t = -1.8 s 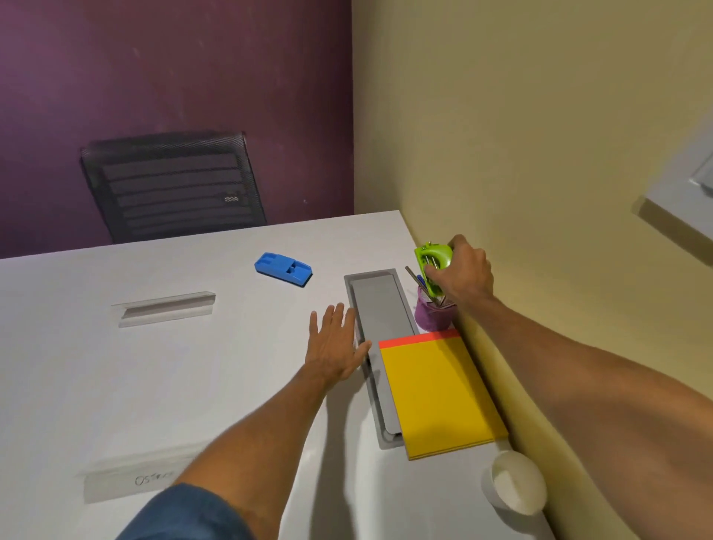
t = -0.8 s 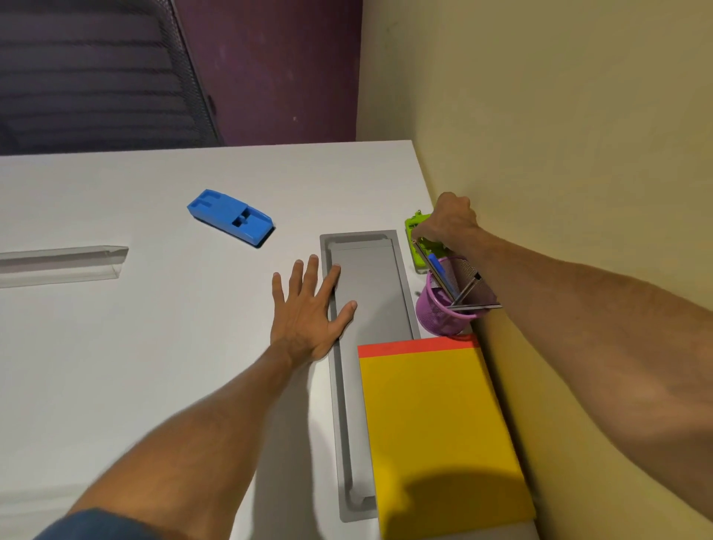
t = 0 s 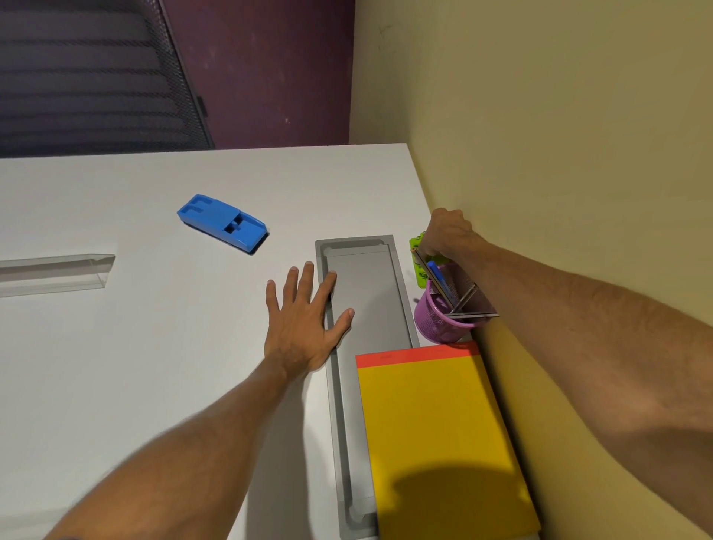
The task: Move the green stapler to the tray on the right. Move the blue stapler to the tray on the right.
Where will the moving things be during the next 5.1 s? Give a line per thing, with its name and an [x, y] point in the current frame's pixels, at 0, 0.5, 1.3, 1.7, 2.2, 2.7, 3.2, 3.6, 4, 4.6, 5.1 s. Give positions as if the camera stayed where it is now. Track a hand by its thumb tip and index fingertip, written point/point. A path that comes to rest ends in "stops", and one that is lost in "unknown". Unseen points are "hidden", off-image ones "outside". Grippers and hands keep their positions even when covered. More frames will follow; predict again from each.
left hand: [350, 309]/[332, 268] [349, 310]/[331, 269] [273, 290]/[225, 222] outside unknown
right hand: [421, 259]/[436, 237] [407, 224]/[433, 200] [318, 239]/[397, 152] outside/[298, 276] unknown

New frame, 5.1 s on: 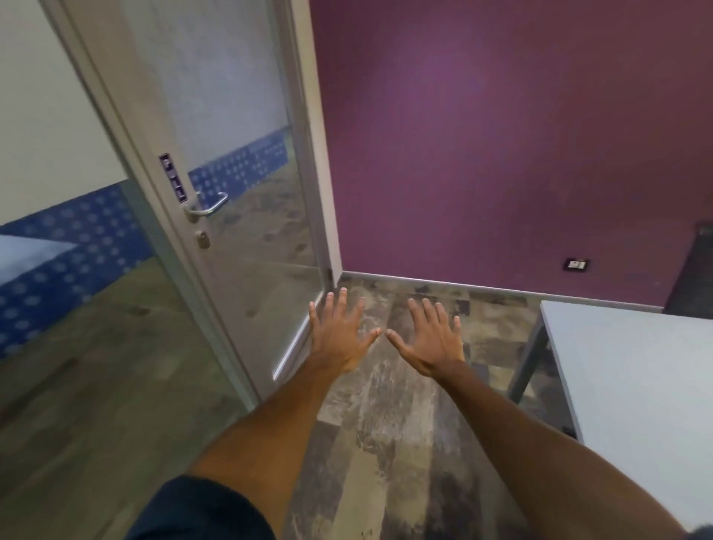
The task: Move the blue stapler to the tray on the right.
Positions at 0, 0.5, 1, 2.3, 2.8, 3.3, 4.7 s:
left hand: [378, 327]/[361, 295] [439, 235]/[429, 217] [482, 199]/[478, 187] [696, 165]/[707, 156] outside outside outside
right hand: [389, 329]/[413, 298] [446, 236]/[466, 225] [486, 202]/[508, 198] [698, 164]/outside outside outside outside

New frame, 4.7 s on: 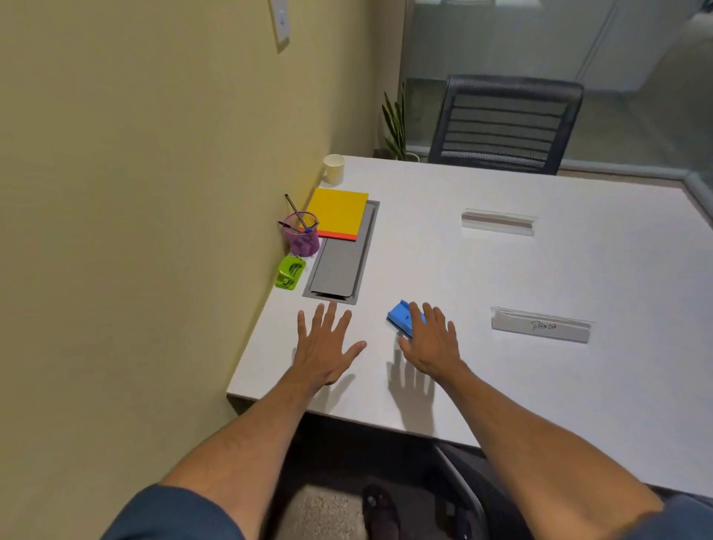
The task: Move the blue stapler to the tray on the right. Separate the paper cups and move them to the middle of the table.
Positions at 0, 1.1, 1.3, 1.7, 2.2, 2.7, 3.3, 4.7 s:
blue stapler: [402, 317] [364, 310] [331, 317] [287, 314] [268, 312] [260, 312] [255, 312] [247, 337]
left hand: [361, 339]/[346, 306] [325, 351]/[312, 323] [301, 359]/[289, 331] [285, 378]/[276, 345] [276, 384]/[271, 348] [282, 385]/[271, 349] [280, 383]/[271, 350] [374, 318]/[354, 270]
right hand: [402, 334]/[416, 302] [366, 328]/[373, 294] [327, 323]/[336, 291] [273, 314]/[288, 295] [255, 307]/[275, 288] [252, 308]/[273, 289] [252, 304]/[275, 286] [392, 321]/[424, 283]

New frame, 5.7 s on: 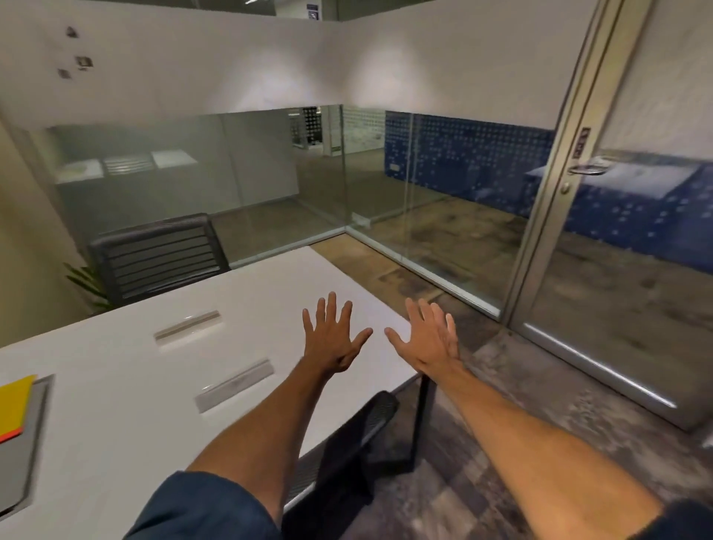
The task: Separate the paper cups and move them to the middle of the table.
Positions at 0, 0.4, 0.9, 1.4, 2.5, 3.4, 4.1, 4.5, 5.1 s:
left hand: [368, 325]/[347, 298] [464, 300]/[444, 278] [494, 256]/[478, 241] [495, 230]/[480, 220] [372, 194]/[357, 190] [297, 179]/[281, 178] [218, 182]/[201, 182] [171, 183]/[153, 185] [112, 196]/[92, 199]
right hand: [387, 327]/[409, 300] [477, 304]/[498, 284] [499, 262]/[516, 251] [501, 231]/[509, 224] [376, 192]/[376, 185] [300, 176]/[294, 172] [221, 179]/[212, 175] [173, 181]/[158, 178] [115, 196]/[92, 195]

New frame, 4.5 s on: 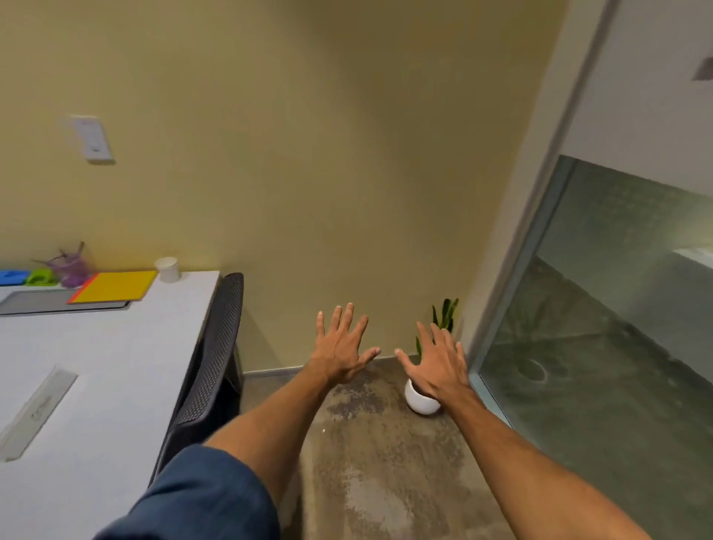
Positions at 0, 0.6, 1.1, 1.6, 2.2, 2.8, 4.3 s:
white paper cup: [167, 265] [167, 265] [167, 265] [167, 265] [167, 265] [154, 265] [79, 269]
white paper cup: [168, 269] [168, 269] [168, 269] [168, 269] [168, 269] [156, 269] [79, 287]
left hand: [378, 344]/[363, 312] [292, 267]/[270, 250] [206, 252]/[181, 244] [178, 255]/[152, 253] [159, 270]/[136, 272] [150, 282]/[125, 286] [108, 285]/[74, 288]
right hand: [398, 347]/[422, 320] [316, 273]/[325, 251] [237, 243]/[241, 225] [192, 247]/[189, 233] [168, 263]/[157, 252] [157, 268]/[140, 255] [93, 281]/[45, 281]

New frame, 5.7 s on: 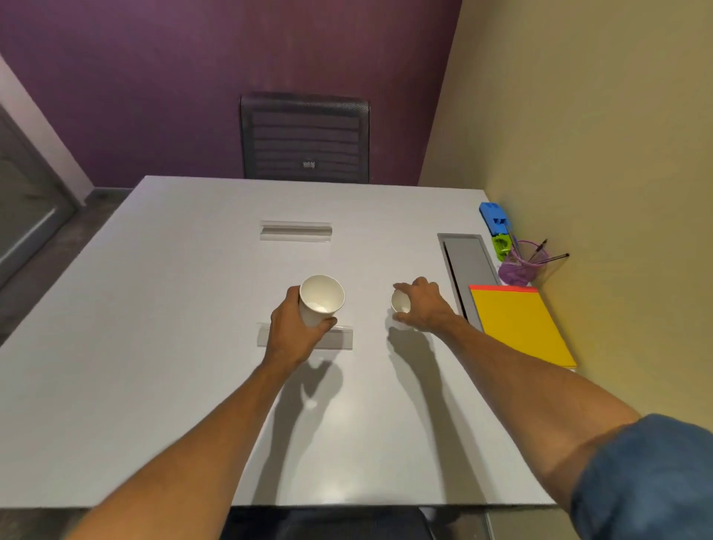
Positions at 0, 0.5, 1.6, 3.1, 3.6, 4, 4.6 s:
white paper cup: [320, 299] [323, 308] [201, 335] outside outside outside [7, 226]
left hand: [335, 320]/[310, 296] [337, 325]/[313, 303] [226, 356]/[188, 331] outside outside outside outside
right hand: [394, 315]/[396, 285] [387, 312]/[390, 286] [245, 313]/[256, 280] outside outside outside outside/[30, 211]

